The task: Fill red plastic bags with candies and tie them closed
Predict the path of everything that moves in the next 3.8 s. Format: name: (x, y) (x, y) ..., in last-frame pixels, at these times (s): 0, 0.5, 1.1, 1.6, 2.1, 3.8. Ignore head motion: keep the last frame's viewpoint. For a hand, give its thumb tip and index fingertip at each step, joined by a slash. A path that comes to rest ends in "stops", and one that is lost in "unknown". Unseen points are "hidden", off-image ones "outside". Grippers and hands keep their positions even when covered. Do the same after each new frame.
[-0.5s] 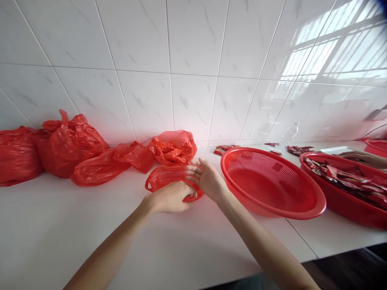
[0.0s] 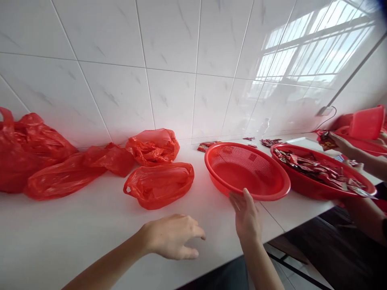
red plastic colander: (246, 172) (256, 176) (256, 177) (258, 178) stops
handful of red candy packets: hidden hidden hidden hidden (247, 165) (228, 176)
left hand: (200, 259)/(207, 243) (215, 283)/(221, 283) (218, 284)/(220, 283) (218, 284)/(220, 283) (212, 280)/(217, 276) (144, 187)/(142, 179)
right hand: (247, 189)/(240, 191) (259, 197)/(257, 199) (254, 198)/(251, 200) (253, 197)/(250, 199) (251, 199)/(247, 200) (216, 175)/(223, 169)

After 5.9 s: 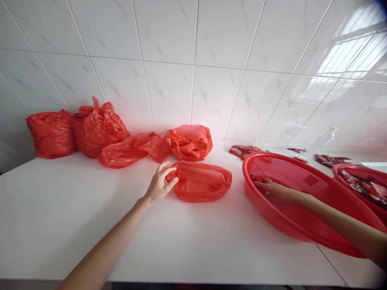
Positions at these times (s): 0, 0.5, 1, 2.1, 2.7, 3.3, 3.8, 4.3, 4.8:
red plastic bag: (200, 181) (201, 182) (201, 182) (203, 184) (203, 185) (203, 185) stops
handful of red candy packets: hidden (264, 188) (267, 181) (261, 185) (263, 185) (265, 185) (268, 181) (259, 173) (246, 163)

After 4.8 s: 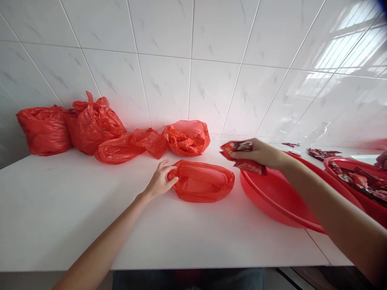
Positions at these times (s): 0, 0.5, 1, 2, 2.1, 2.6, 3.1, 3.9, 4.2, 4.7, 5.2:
red plastic bag: (203, 181) (193, 185) (192, 181) (195, 184) stops
handful of red candy packets: (242, 155) (193, 179) (192, 178) (199, 181) (198, 180) (193, 189) (195, 187) stops
red candy packet with black label: hidden hidden hidden (198, 190) (198, 190) (193, 195) (189, 173) (194, 172) (196, 172) (197, 176) (192, 189)
left hand: (177, 178)/(177, 168) (170, 180)/(177, 164) (168, 179)/(177, 163) (191, 182)/(193, 176) (189, 180)/(191, 174) (182, 192)/(193, 187) (192, 177)/(195, 171) (194, 176)/(197, 171) (194, 175)/(197, 171) (192, 181)/(196, 170) (183, 163)/(189, 166)
right hand: (231, 155)/(237, 158) (188, 176)/(187, 176) (198, 175)/(200, 177) (210, 183)/(202, 176) (208, 186)/(199, 181) (197, 199)/(193, 193) (198, 176)/(197, 169) (198, 175)/(197, 172) (199, 175)/(196, 172) (202, 179)/(204, 179) (197, 175)/(196, 169)

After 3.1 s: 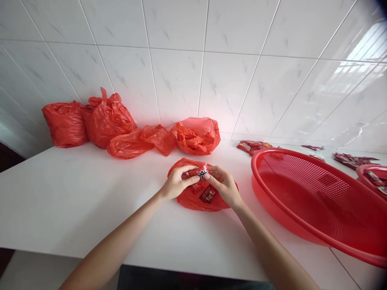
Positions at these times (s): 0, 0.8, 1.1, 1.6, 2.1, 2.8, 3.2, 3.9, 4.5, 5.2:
red candy packet with black label: (197, 172) (202, 172) (204, 173) (205, 176) (199, 189) stops
red candy packet with gold lettering: hidden hidden hidden hidden (196, 169) (204, 169) (204, 170) (210, 172) hidden hidden
dark red candy packet with white label: hidden hidden hidden hidden hidden hidden hidden hidden (189, 169) (205, 174)
left hand: (200, 177)/(203, 170) (202, 176)/(205, 170) (202, 175)/(205, 171) (199, 181)/(203, 169) (190, 162)/(197, 165) (201, 174)/(202, 165) (201, 178)/(202, 163) (191, 173)/(195, 176) (191, 173)/(195, 168) (204, 179)/(209, 173)
right hand: (206, 176)/(205, 169) (206, 175)/(205, 172) (207, 175)/(204, 172) (210, 179)/(212, 180) (205, 175)/(204, 168) (214, 169)/(214, 172) (217, 168)/(216, 171) (212, 171)/(213, 167) (206, 185)/(203, 176) (212, 170)/(209, 176)

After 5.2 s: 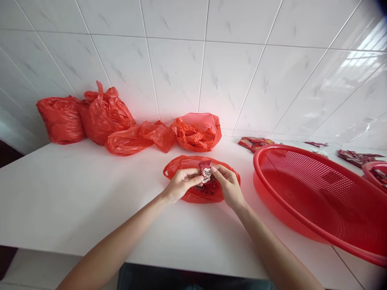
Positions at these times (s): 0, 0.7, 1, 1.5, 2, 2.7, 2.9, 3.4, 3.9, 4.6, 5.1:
red candy packet with gold lettering: hidden hidden hidden hidden hidden hidden (198, 168) (197, 166) (209, 166) (214, 176) (212, 177)
dark red candy packet with white label: (206, 172) (203, 180) (203, 178) (204, 175) (205, 174) (212, 170) (218, 169) hidden hidden hidden hidden
left hand: (205, 177)/(210, 171) (200, 170)/(203, 175) (200, 170)/(201, 177) (197, 168)/(199, 173) (197, 169)/(200, 170) (200, 180)/(206, 176) (192, 168)/(195, 167) (192, 163)/(193, 164) (203, 174)/(205, 167) (204, 175)/(204, 180) (201, 170)/(206, 170)
right hand: (213, 168)/(209, 174) (208, 175)/(208, 183) (208, 174)/(208, 182) (206, 178)/(201, 178) (208, 175)/(202, 175) (215, 169)/(212, 171) (220, 170)/(216, 170) (207, 176)/(205, 165) (213, 171)/(213, 168) (223, 166)/(223, 172) (221, 166)/(220, 173)

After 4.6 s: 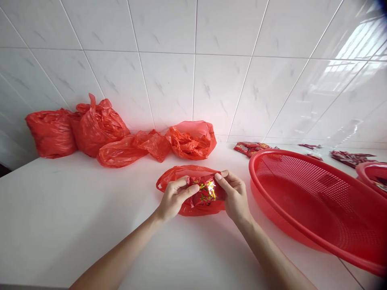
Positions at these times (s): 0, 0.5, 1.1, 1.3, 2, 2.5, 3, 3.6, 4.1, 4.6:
red plastic bag: (196, 191) (196, 191) (196, 191) (196, 191) (196, 191) (196, 191) (196, 191) (190, 186) (189, 187) (184, 185)
handful of red candy packets: (200, 201) (200, 201) (200, 201) (200, 201) (200, 201) (200, 201) (194, 195) (186, 182) (186, 182) (183, 190)
red candy packet with gold lettering: (206, 190) (204, 191) (200, 190) (198, 188) (191, 180) (183, 179) (178, 179) (178, 179) (178, 179) hidden
left hand: (199, 186)/(199, 191) (196, 180)/(201, 180) (191, 179)/(195, 184) (190, 178)/(194, 177) (189, 177)/(191, 174) (180, 181)/(184, 172) (193, 205)/(197, 191) (173, 184)/(179, 168) (163, 183)/(164, 168) (148, 156)/(156, 144)
right hand: (217, 175)/(218, 182) (215, 176)/(215, 183) (210, 178)/(209, 178) (206, 183)/(205, 179) (204, 185)/(204, 177) (202, 197)/(200, 184) (201, 212)/(196, 183) (210, 185)/(204, 174) (221, 178)/(219, 165) (230, 156)/(229, 154)

